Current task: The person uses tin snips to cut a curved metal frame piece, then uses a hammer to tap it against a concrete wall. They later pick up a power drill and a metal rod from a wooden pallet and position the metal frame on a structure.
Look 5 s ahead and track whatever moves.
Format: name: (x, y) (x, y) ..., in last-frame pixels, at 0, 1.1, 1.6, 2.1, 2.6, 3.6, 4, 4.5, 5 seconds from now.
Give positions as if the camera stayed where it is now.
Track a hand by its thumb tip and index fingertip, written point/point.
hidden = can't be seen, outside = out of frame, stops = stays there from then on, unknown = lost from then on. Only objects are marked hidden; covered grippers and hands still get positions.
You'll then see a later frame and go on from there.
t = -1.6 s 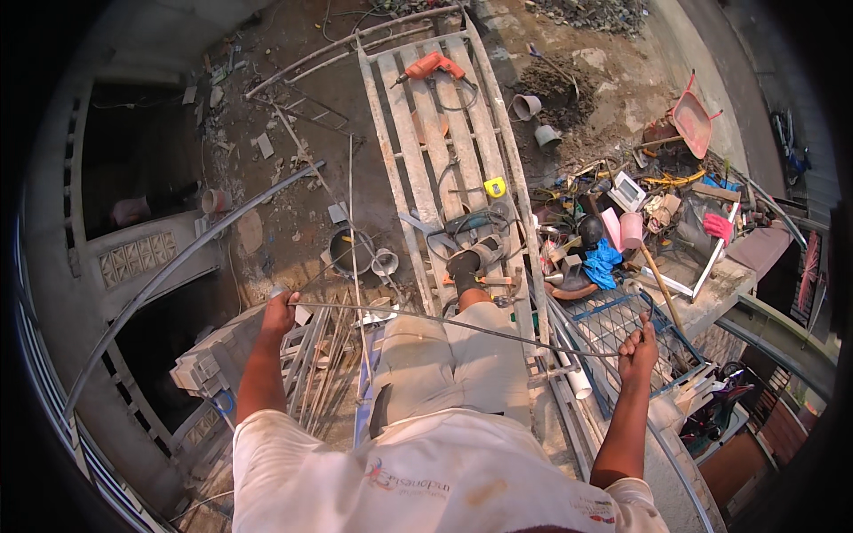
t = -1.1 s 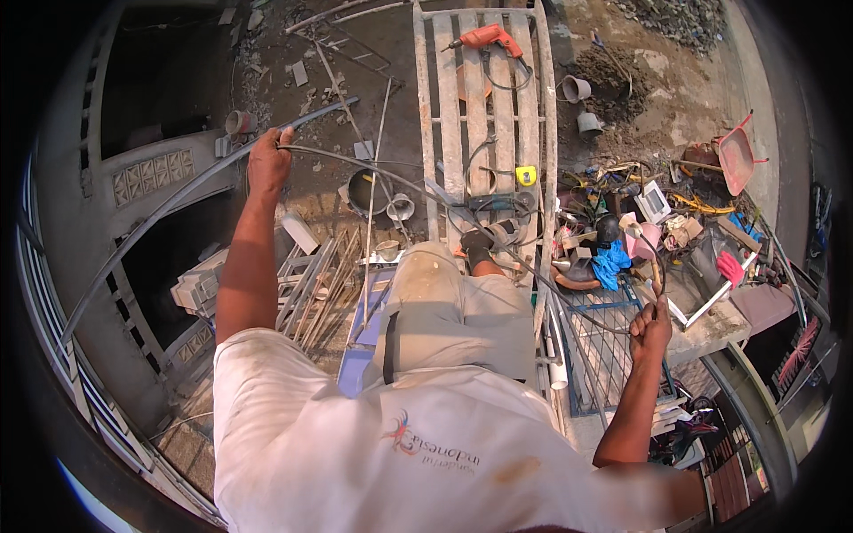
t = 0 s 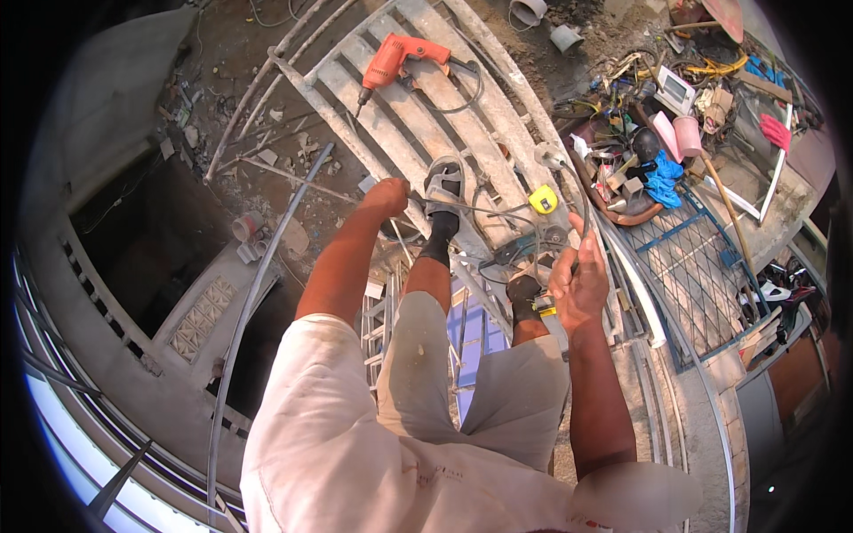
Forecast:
dark extension cord with white socket: (513, 216) (436, 98) (476, 104) (491, 154) (501, 213) (477, 191) (479, 191) (478, 192) (462, 190)
drill's black power cord with plug: (467, 104) (467, 104) (467, 104) (476, 140) (476, 149) (461, 153) stops
left hand: (401, 196)/(404, 192) (433, 114)/(439, 131) (455, 138)/(450, 147) (433, 160)/(434, 156) (421, 155)/(419, 154) (449, 171)/(430, 173) (450, 176)/(429, 176) (451, 184)/(434, 182) (449, 187)/(436, 180)
right hand: (591, 237)/(568, 221) (435, 142)/(428, 144) (453, 129)/(456, 102) (493, 156)/(499, 153) (500, 177)/(502, 192) (480, 178)/(475, 173) (481, 180)/(479, 175) (481, 181)/(482, 176) (467, 177)/(476, 171)

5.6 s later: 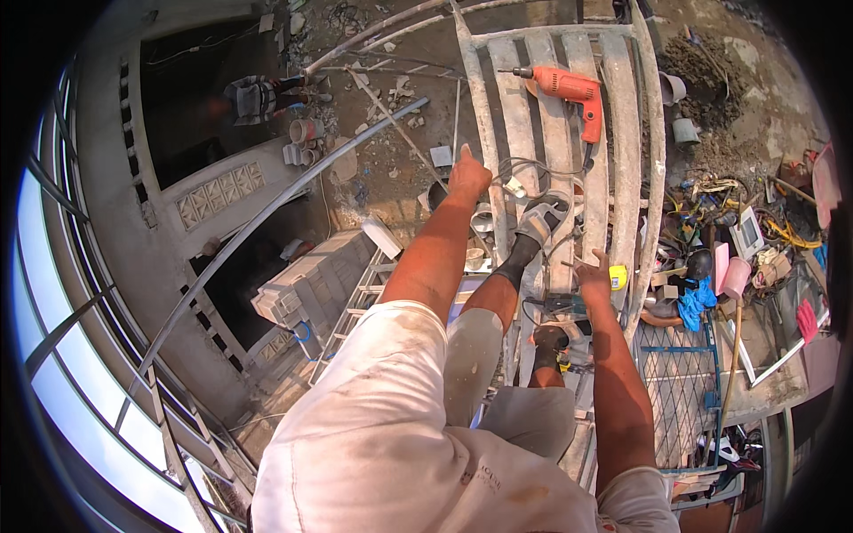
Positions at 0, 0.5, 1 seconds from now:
left hand: (476, 172)/(457, 148) (406, 209)/(404, 206) (493, 299)/(492, 274)
right hand: (575, 267)/(589, 253) (641, 337)/(657, 321) (633, 386)/(653, 368)

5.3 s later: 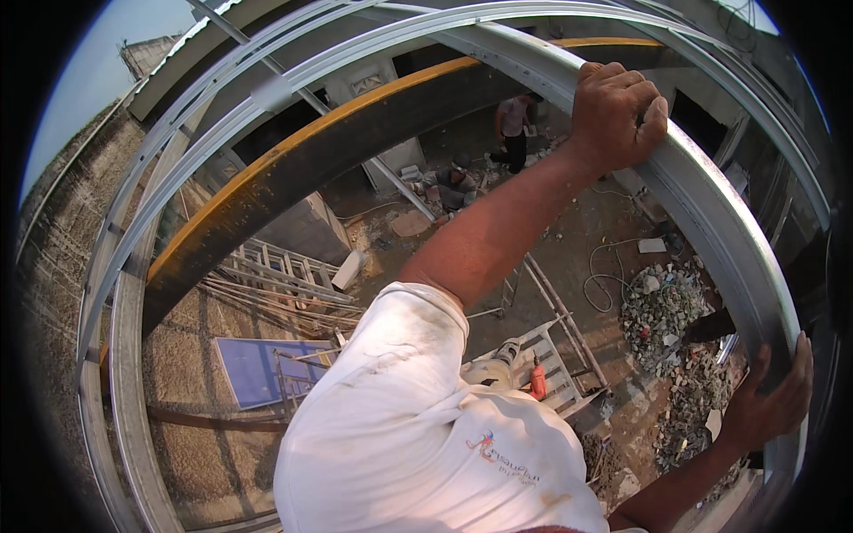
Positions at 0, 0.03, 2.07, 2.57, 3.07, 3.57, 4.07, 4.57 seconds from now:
left hand: (660, 108)/(650, 110) (658, 107)/(649, 109) (660, 109)/(652, 110) (662, 111)/(654, 112) (664, 113)/(654, 113) (648, 88)/(642, 98) (634, 108)/(635, 88) (474, 245)/(462, 234)

